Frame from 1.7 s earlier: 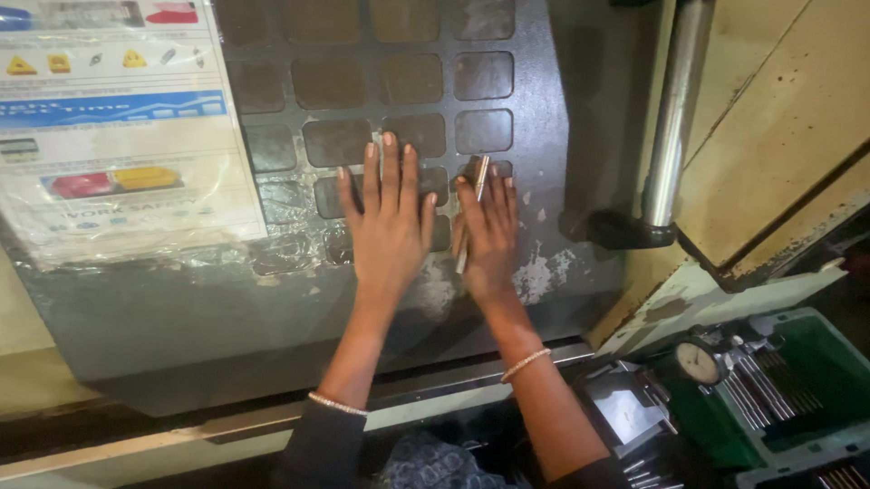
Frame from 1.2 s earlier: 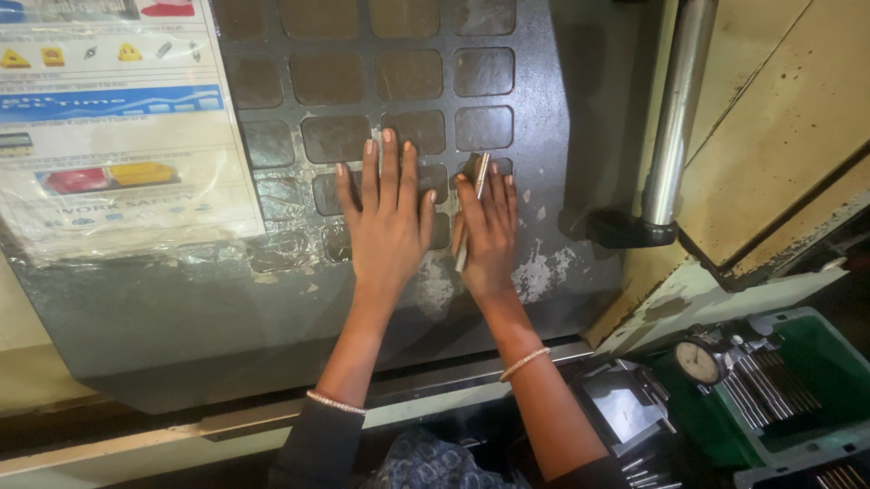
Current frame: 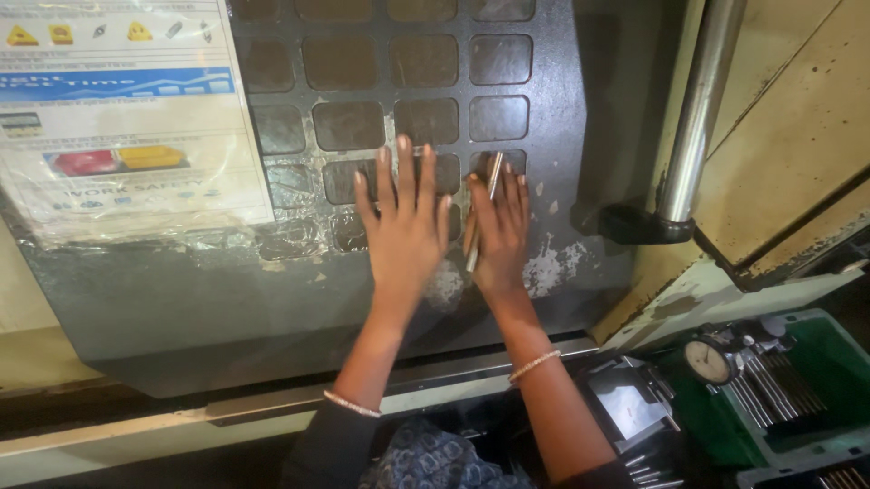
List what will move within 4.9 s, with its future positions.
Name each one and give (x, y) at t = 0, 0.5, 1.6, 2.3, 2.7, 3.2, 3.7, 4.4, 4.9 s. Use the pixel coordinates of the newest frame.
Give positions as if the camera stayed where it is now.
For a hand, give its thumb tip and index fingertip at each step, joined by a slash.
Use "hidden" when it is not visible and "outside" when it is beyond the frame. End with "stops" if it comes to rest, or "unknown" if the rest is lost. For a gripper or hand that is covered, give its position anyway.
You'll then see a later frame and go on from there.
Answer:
slim steel shaft: (485, 212) (489, 237) (492, 242) (493, 245) (493, 248) (496, 250) (497, 251) (651, 326) (698, 366)
left hand: (446, 198)/(427, 150) (459, 234)/(446, 192) (460, 234)/(447, 193) (463, 235)/(450, 193) (467, 237)/(453, 194) (470, 239)/(456, 194) (469, 241)/(457, 197) (650, 198)/(624, 154) (705, 172)/(685, 166)
right hand: (475, 208)/(475, 176) (478, 233)/(481, 204) (480, 234)/(484, 207) (480, 240)/(486, 211) (481, 244)/(482, 215) (480, 243)/(485, 216) (479, 244)/(486, 218) (646, 312)/(646, 290) (709, 344)/(696, 343)

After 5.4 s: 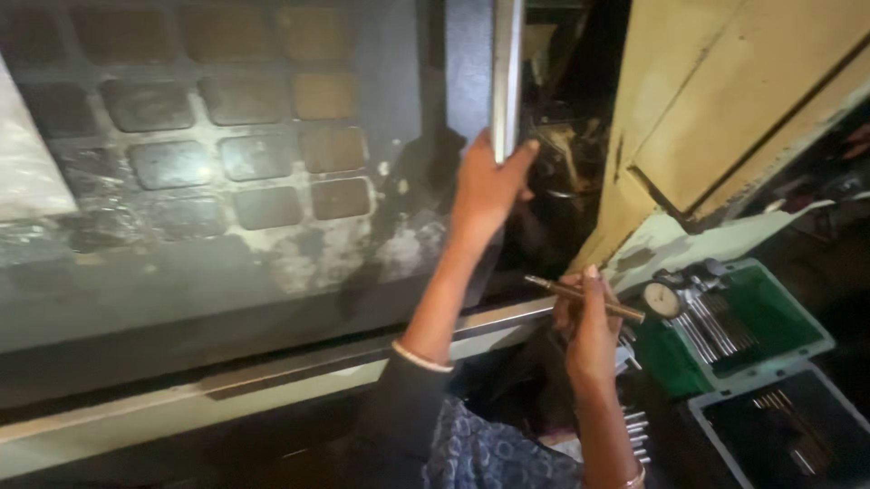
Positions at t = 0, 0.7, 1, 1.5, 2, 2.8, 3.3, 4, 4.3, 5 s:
grey sliding machine door with window grid: (208, 132) (87, 97) (199, 101) (214, 106) (215, 97) (215, 89) (206, 92) (205, 101) (215, 97) (70, 116)
slim steel shaft: (586, 297) (676, 225) (616, 176) (518, 150) (519, 132) (519, 110) (525, 106) (508, 113) (508, 119) (555, 126)
slim steel shaft: hidden (541, 113) (541, 113) (526, 116) (546, 110) (560, 119) (567, 128) (543, 140) (547, 141) (629, 261)
left hand: (533, 141)/(519, 143) (476, 128)/(432, 127) (546, 115)/(510, 132) (558, 126)/(522, 147) (564, 119)/(528, 140) (564, 114)/(533, 139) (560, 112)/(530, 139) (561, 116)/(528, 140) (583, 118)/(549, 141) (480, 147)/(456, 153)
right hand: (595, 271)/(571, 282) (632, 200)/(580, 227) (581, 140)/(559, 160) (507, 110)/(495, 124) (525, 102)/(497, 113) (501, 121)/(505, 113) (508, 114)/(508, 109) (501, 109)/(494, 116) (499, 117)/(492, 121) (540, 232)/(533, 232)

